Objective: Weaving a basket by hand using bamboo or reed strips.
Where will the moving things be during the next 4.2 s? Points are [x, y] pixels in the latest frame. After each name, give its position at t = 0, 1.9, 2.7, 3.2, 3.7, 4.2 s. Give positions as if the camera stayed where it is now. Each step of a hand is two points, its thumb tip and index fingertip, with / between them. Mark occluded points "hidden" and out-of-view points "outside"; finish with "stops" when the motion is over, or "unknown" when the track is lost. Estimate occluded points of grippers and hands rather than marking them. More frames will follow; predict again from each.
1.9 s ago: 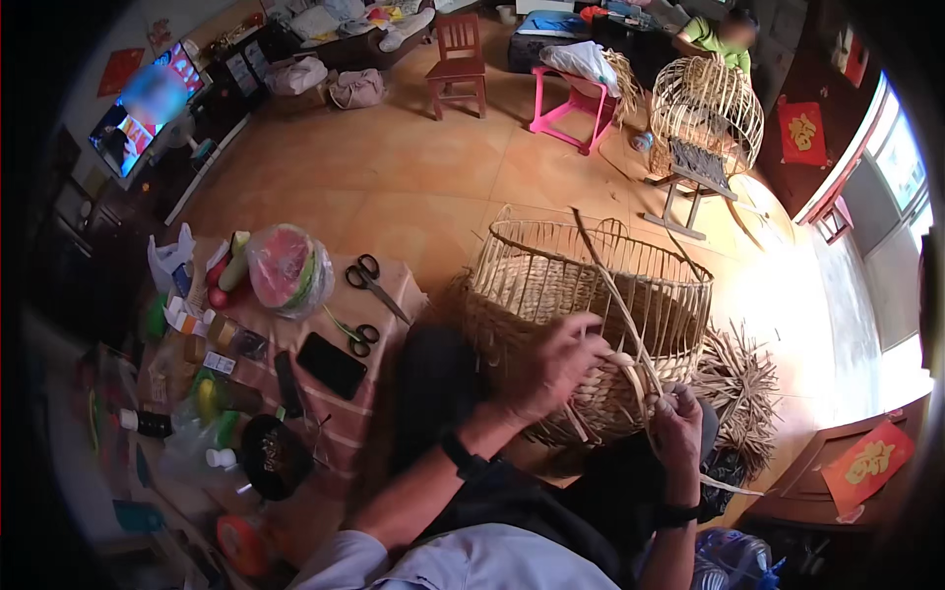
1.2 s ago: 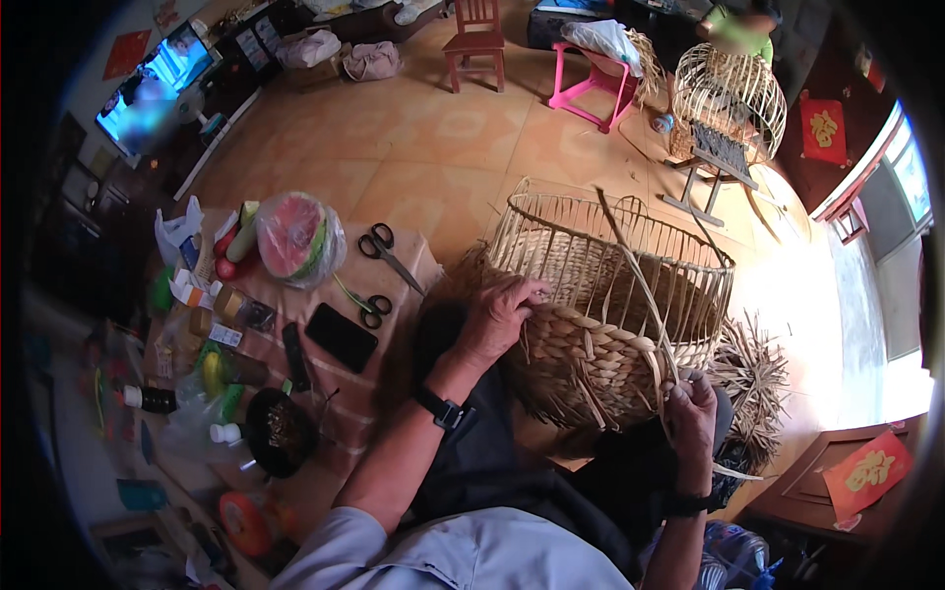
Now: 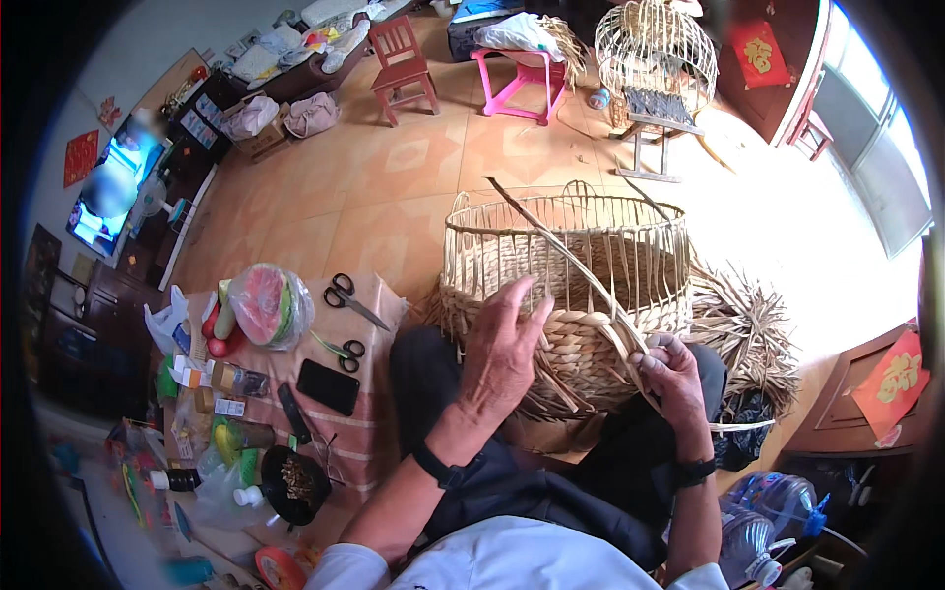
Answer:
woven reed basket: [565, 302] [576, 295] [572, 293] [558, 292] [563, 282] [569, 275]
long reed strip: [602, 292] [663, 333] hidden hidden hidden hidden
long reed strip: [638, 376] [661, 387] [736, 326] [565, 196] [611, 232] [601, 231]
left hand: [521, 332]/[547, 299] [598, 316]/[616, 297] [609, 327]/[611, 316] [624, 330]/[610, 310] [621, 325]/[615, 313] [637, 338]/[628, 306]
right hand: [644, 358]/[647, 345] [745, 344]/[725, 344] [668, 323]/[663, 307] [618, 271]/[623, 272] [630, 280]/[631, 259] [685, 327]/[681, 329]

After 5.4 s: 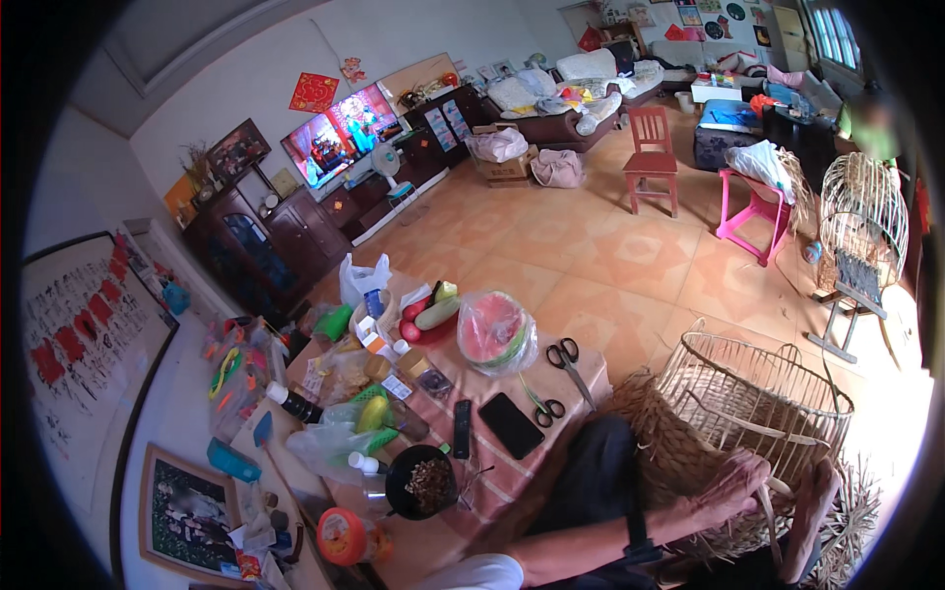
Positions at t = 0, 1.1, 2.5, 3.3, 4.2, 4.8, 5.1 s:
long reed strip: hidden [738, 458] [783, 472] [754, 451] [737, 447] [710, 442] [717, 465]
long reed strip: [790, 438] [728, 497] [762, 504] [698, 526] stops
left hand: [750, 501]/[761, 476] [704, 448]/[719, 434] [725, 458]/[720, 449] [720, 468]/[715, 456] [723, 464]/[729, 449] [716, 469]/[724, 463] [711, 480]/[715, 475]
right hand: [811, 468]/[813, 480] [737, 508]/[738, 507] [805, 516]/[816, 501] [733, 511]/[741, 498] [729, 495]/[734, 480] [724, 509]/[734, 483] [725, 511]/[732, 487]

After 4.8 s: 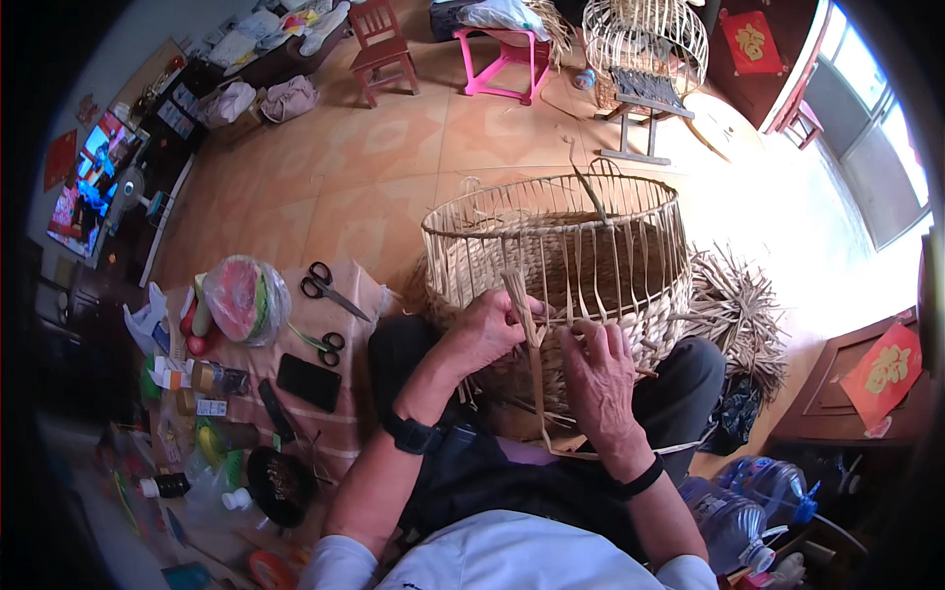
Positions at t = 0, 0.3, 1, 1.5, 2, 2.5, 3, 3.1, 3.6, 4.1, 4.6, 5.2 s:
long reed strip: [517, 298] [544, 317] [495, 333] [497, 335] [557, 321] [607, 338] [628, 349] [634, 348] [640, 331] [624, 334] stops
long reed strip: [540, 406] [540, 406] [540, 406] [540, 406] [540, 406] [540, 406] [540, 406] [540, 406] [540, 406] [596, 374] [602, 357] [598, 362]
left hand: [537, 325]/[545, 314] [540, 337]/[543, 328] [481, 323]/[479, 316] [503, 349]/[495, 325] [539, 323]/[534, 304] [538, 324]/[528, 313] [546, 338]/[536, 319] [550, 341]/[540, 319] [534, 343]/[537, 315] [523, 325]/[529, 303] [522, 338]/[523, 311] [544, 320]/[547, 314]
right hand: [575, 362]/[568, 332] [576, 364]/[568, 337] [604, 340]/[606, 331] [633, 347]/[631, 337] [586, 341]/[585, 330] [659, 364]/[657, 356] [717, 378]/[724, 375] [729, 376]/[734, 374] [749, 339]/[754, 340] [607, 398]/[620, 384] [626, 371]/[632, 371] [620, 378]/[629, 380]

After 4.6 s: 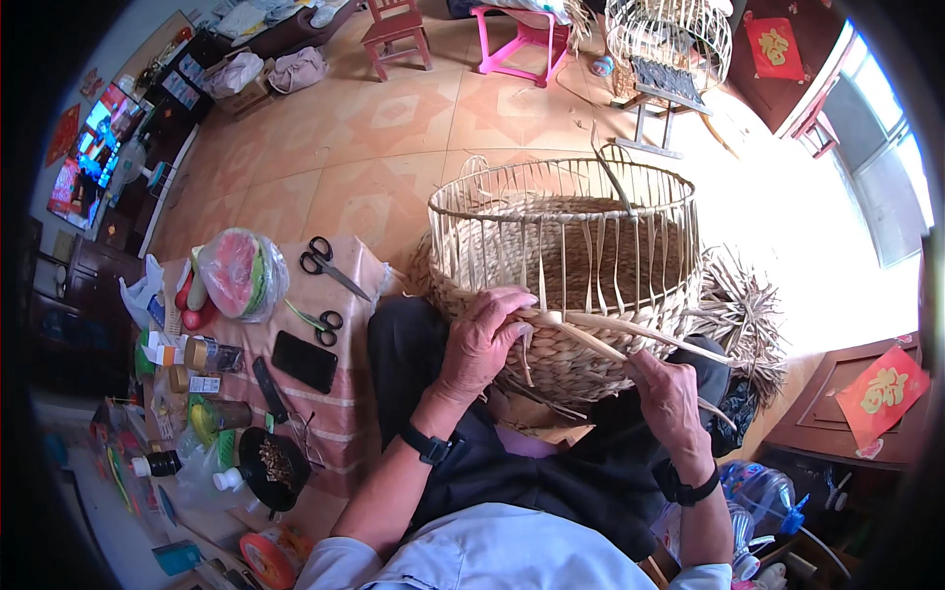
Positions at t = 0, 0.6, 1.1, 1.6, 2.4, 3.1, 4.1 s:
long reed strip: [642, 332] [642, 332] [642, 332] [642, 332] [615, 331] [617, 354] hidden
long reed strip: [613, 354] [609, 358] [658, 347] [645, 224] [575, 253] [650, 297] [640, 347]
left hand: [530, 327]/[533, 299] [554, 310]/[558, 304] [561, 328]/[572, 304] [595, 347]/[579, 279] [585, 346]/[578, 303] [564, 310]/[576, 290] [592, 327]/[594, 307]
right hand: [633, 368]/[639, 368] [627, 375]/[635, 377] [714, 403]/[709, 375] [591, 243]/[593, 252] [642, 307]/[648, 294] [684, 324]/[680, 349] [651, 390]/[653, 358]

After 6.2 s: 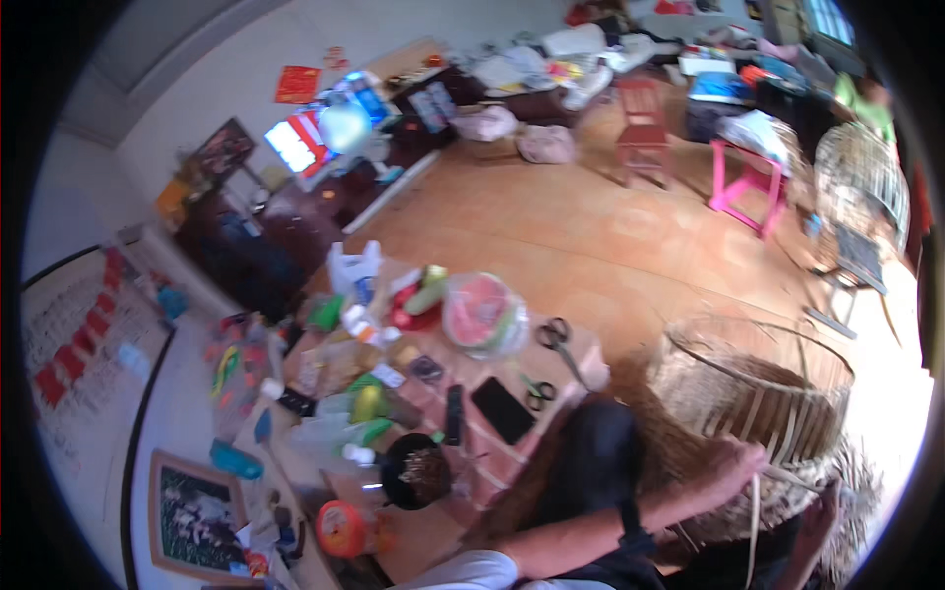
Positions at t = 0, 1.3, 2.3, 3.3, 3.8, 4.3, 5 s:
long reed strip: [790, 478] [729, 465] [741, 428] [737, 353] [732, 397] [721, 400] [767, 503]
left hand: [751, 459]/[739, 461] [694, 425]/[691, 426] [713, 454]/[724, 421] [723, 475]/[720, 448] [711, 472]/[717, 440] [711, 441]/[723, 432] [715, 434]/[724, 427]
right hand: [823, 483]/[822, 474] [787, 447]/[775, 451] [756, 425]/[758, 415] [737, 409]/[741, 398] [763, 464]/[775, 453] [722, 472]/[725, 477] [773, 545]/[774, 534]

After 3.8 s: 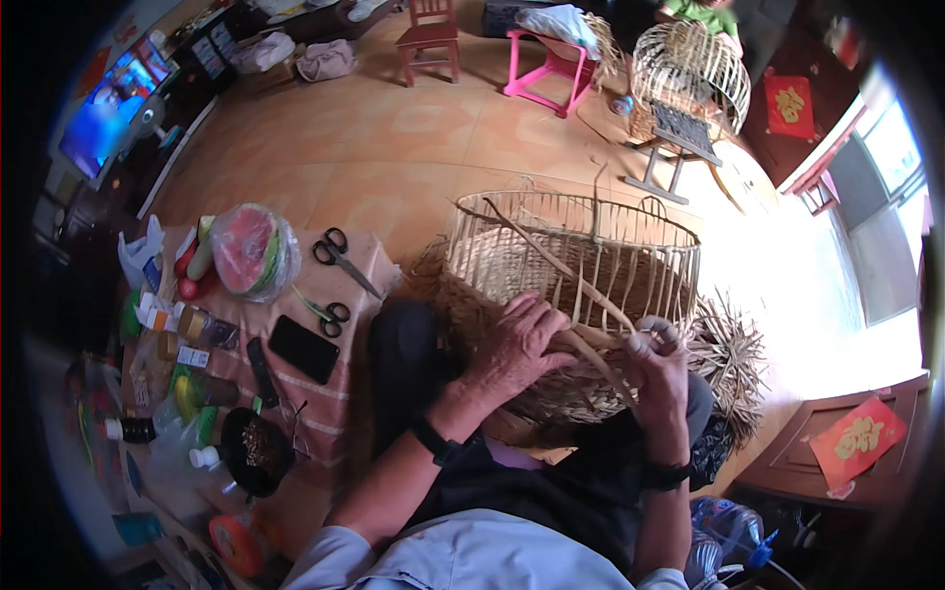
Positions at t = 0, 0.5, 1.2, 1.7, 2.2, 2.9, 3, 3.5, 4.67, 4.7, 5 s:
long reed strip: [569, 274] [555, 279] [648, 381] [633, 371] [583, 358] [575, 367] [564, 353] [593, 389] [594, 395] stops
left hand: [568, 359]/[563, 324] [556, 327]/[568, 314] [559, 317]/[568, 308] [579, 324]/[573, 315] [573, 333]/[577, 310] [567, 333]/[577, 312] [566, 334]/[573, 322] [583, 335]/[587, 323] [578, 388]/[573, 340] [574, 384]/[570, 340] [563, 391]/[572, 369]
right hand: [628, 341]/[639, 328] [581, 357]/[586, 361] [672, 422]/[668, 410] [603, 419]/[601, 404] [591, 369]/[574, 396] [583, 340]/[563, 368] [583, 346]/[570, 362] [601, 346]/[606, 329] [611, 344]/[614, 336] [615, 344]/[617, 336] [627, 351]/[631, 342]

